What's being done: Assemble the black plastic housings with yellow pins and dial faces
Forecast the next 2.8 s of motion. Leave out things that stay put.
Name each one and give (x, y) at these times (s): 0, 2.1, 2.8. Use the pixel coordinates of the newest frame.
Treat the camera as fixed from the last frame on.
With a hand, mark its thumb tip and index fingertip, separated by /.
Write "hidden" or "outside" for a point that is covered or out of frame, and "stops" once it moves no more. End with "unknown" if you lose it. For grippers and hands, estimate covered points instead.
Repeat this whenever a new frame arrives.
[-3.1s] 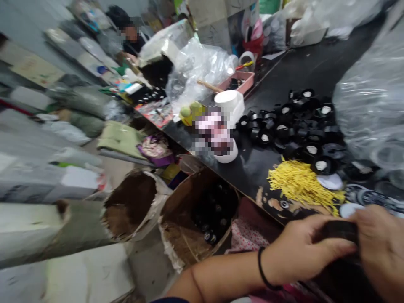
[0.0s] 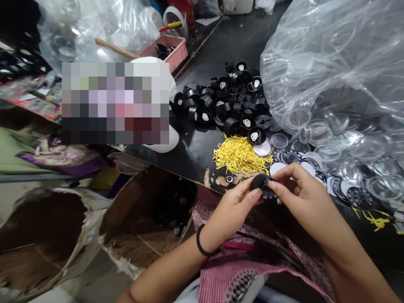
black plastic housing: (259, 184) (238, 177) (250, 183)
black printed dial face: (269, 191) (239, 176) (252, 186)
left hand: (262, 190)/(266, 175) (241, 183)/(239, 164) (254, 190)/(254, 180)
right hand: (269, 183)/(274, 182) (257, 190)/(259, 188) (261, 189)/(261, 196)

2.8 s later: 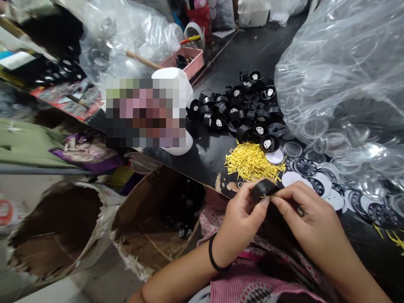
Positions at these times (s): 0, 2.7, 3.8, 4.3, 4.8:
black plastic housing: (264, 190) (272, 205) hidden hidden hidden
black plastic housing: (269, 143) (269, 143) (257, 195) (261, 200) (254, 192)
black printed dial face: hidden hidden (304, 201) (293, 193) (279, 184)
left hand: (268, 198)/(268, 187) (282, 211)/(281, 187) (251, 190)/(257, 183) (254, 193)/(271, 189) (244, 184)/(260, 178)
right hand: (276, 198)/(276, 205) (276, 186)/(273, 198) (307, 184)/(312, 178) unknown

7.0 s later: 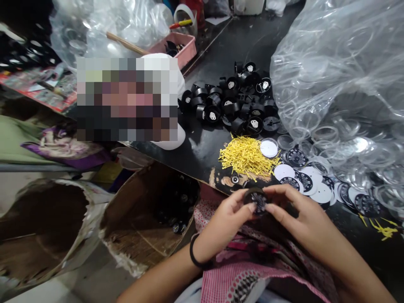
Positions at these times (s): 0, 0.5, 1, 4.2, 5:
black plastic housing: (255, 201) (253, 183) (251, 178) (258, 198) hidden
black plastic housing: (239, 125) (239, 125) (239, 125) (239, 125) (229, 121)
black printed dial face: (257, 203) (253, 181) (252, 178) hidden hidden
left hand: (257, 203)/(259, 192) (249, 177)/(251, 170) (251, 181)/(252, 169) (269, 203)/(268, 178) (234, 125)/(235, 117)
right hand: (270, 197)/(267, 191) (266, 183)/(268, 183) (263, 190)/(263, 190) unknown

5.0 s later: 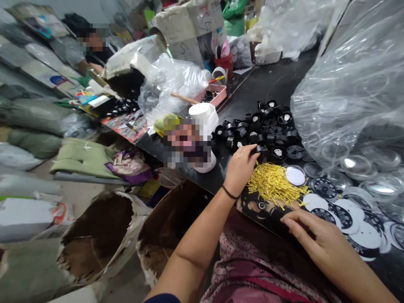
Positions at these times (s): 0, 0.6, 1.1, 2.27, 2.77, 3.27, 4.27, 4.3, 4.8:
black plastic housing: (257, 151) (283, 224) (289, 218) (296, 220) (287, 223) (277, 212) (290, 209) (290, 209) (293, 214)
black printed dial face: hidden (328, 218) (334, 198) (298, 223) (290, 225) (280, 210) (290, 211) (290, 211) (294, 219)
yellow pin: hidden hidden hidden hidden hidden (300, 208) (291, 214) (291, 215) (295, 222)
left hand: (262, 154)/(263, 146) (274, 210)/(282, 204) (287, 214)/(289, 203) (300, 228)/(301, 212) (293, 228)/(288, 217) (279, 211)/(278, 203) (294, 215)/(293, 203) (294, 216)/(293, 203) (296, 223)/(295, 210)
right hand: (288, 220)/(284, 220) (319, 223)/(320, 204) (341, 199)/(340, 197) (302, 221)/(308, 219) (314, 213)/(316, 216) (304, 207)/(308, 213) (300, 217)/(300, 224) (301, 218)/(301, 225) (304, 223)/(307, 235)

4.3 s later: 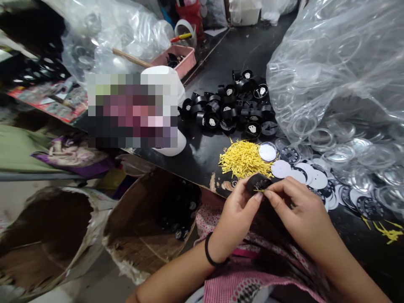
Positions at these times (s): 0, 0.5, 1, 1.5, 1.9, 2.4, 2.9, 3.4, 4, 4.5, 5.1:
black plastic housing: (257, 185) (259, 190) (258, 190) (262, 187) (272, 191) (266, 195) (268, 204) hidden hidden hidden hidden
black plastic housing: (252, 130) (252, 130) (252, 130) (252, 130) (252, 130) (252, 130) (252, 130) (252, 130) (245, 147) (256, 193) (259, 178)
black printed dial face: (258, 187) (261, 194) (258, 195) (263, 195) (265, 195) (269, 195) hidden hidden hidden hidden hidden
black printed dial face: hidden hidden hidden hidden hidden hidden hidden hidden (312, 177) (316, 181) (289, 190)
left hand: (262, 191)/(262, 179) (263, 198)/(263, 186) (260, 198)/(263, 182) (265, 192)/(266, 181) (279, 199)/(279, 180) (273, 196)/(275, 180) (279, 206)/(279, 183) (218, 159)/(223, 152) (248, 145)/(248, 138) (249, 183)/(260, 181) (248, 171)/(267, 169)
right hand: (268, 192)/(267, 198) (270, 196)/(272, 207) (267, 200)/(271, 208) (271, 192)/(268, 197) (288, 200)/(287, 204) unknown

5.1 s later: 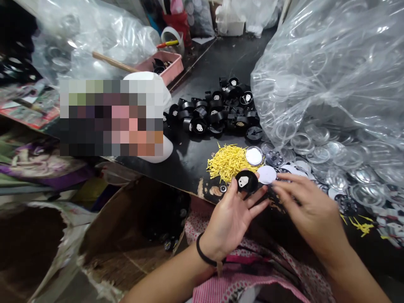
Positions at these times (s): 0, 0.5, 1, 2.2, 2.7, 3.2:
black plastic housing: (246, 183) (251, 189) (256, 197) hidden hidden (241, 195)
black printed dial face: (273, 193) (257, 193) (258, 199) hidden hidden (243, 195)
left hand: (235, 176)/(253, 173) (247, 189)/(252, 176) (259, 202)/(260, 185) unknown
right hand: (279, 188)/(274, 181) (268, 186)/(262, 184) (261, 191)/(267, 192) unknown

